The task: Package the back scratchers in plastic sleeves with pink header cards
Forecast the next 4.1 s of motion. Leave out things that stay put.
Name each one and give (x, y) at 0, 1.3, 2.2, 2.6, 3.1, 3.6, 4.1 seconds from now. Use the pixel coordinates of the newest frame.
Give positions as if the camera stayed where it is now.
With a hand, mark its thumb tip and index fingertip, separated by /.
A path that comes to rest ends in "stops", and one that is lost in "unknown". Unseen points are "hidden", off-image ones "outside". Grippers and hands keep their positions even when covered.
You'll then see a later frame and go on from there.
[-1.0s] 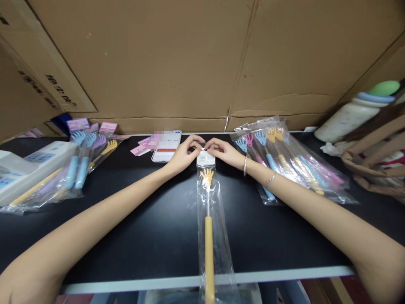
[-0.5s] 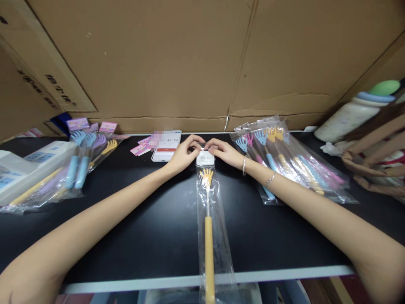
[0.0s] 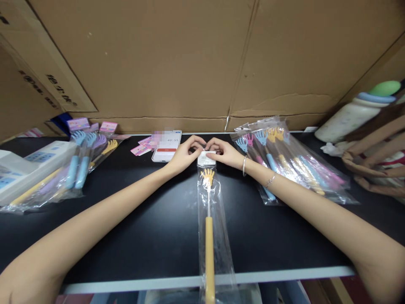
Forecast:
yellow back scratcher in clear sleeve: (209, 228) (209, 226) (208, 223) (208, 223) (207, 222) (205, 218) (204, 217)

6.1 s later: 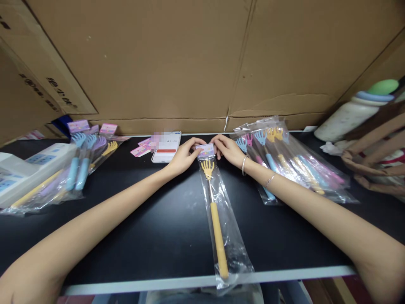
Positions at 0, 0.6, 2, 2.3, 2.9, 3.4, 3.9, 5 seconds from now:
yellow back scratcher in clear sleeve: (215, 214) (208, 215) (198, 211) (198, 211) (203, 211) stops
right hand: (213, 142)/(211, 146) (207, 148)/(210, 151) (210, 154)/(208, 148) (210, 153)/(208, 149) (210, 153)/(208, 147) (210, 152)/(208, 146) (213, 150)/(210, 142) (214, 151)/(208, 151)

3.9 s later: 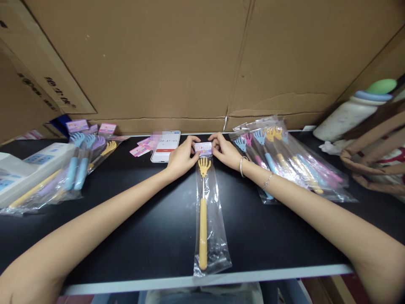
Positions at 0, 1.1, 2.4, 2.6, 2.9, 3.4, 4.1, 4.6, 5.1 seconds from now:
left hand: (199, 153)/(199, 143) (199, 153)/(203, 152) stops
right hand: (213, 150)/(209, 142) (213, 150)/(208, 151) stops

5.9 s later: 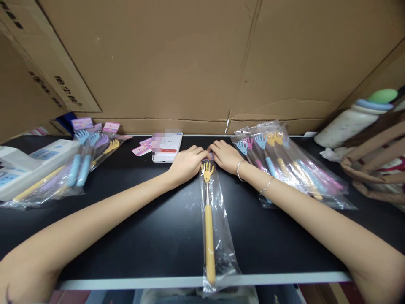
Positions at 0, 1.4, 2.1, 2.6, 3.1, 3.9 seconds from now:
yellow back scratcher in clear sleeve: (209, 217) (212, 220) (205, 226) (85, 150) (72, 157) (68, 157)
pink header card: (209, 156) (205, 155) (207, 153) (84, 68) (65, 119) (58, 121)
left hand: (201, 158)/(206, 158) (204, 200)/(220, 203) (207, 218)/(208, 215) (85, 148)/(101, 144) (63, 149)/(80, 148) (211, 173)/(213, 173)

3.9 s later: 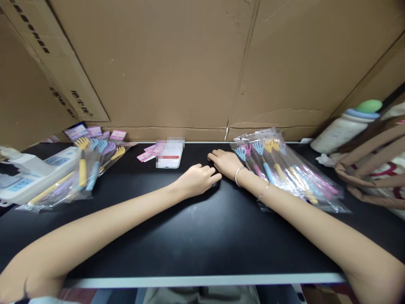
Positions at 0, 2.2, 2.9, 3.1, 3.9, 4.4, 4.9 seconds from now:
yellow back scratcher in clear sleeve: (279, 171) (279, 171) (279, 171) (279, 171) (282, 168) (270, 163) (238, 162)

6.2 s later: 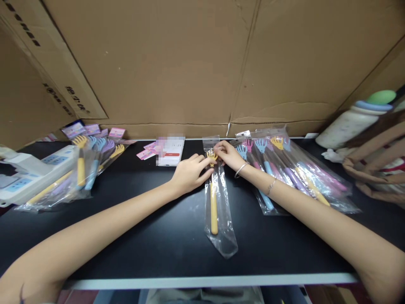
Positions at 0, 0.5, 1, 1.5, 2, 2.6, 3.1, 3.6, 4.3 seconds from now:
yellow back scratcher in clear sleeve: (213, 193) (213, 198) (208, 198) (209, 193) (217, 199) (218, 199) (218, 208) (216, 208) (212, 207)
left hand: (212, 170)/(214, 164) (208, 169)/(211, 169) (209, 169)/(210, 167) (211, 167)/(214, 161) (206, 163)/(206, 165) (210, 171)/(215, 166) stops
right hand: (214, 150)/(215, 149) (214, 157)/(213, 151) (216, 153)/(215, 149) (216, 145)/(220, 143) (210, 157)/(209, 158) (214, 155)/(211, 155) stops

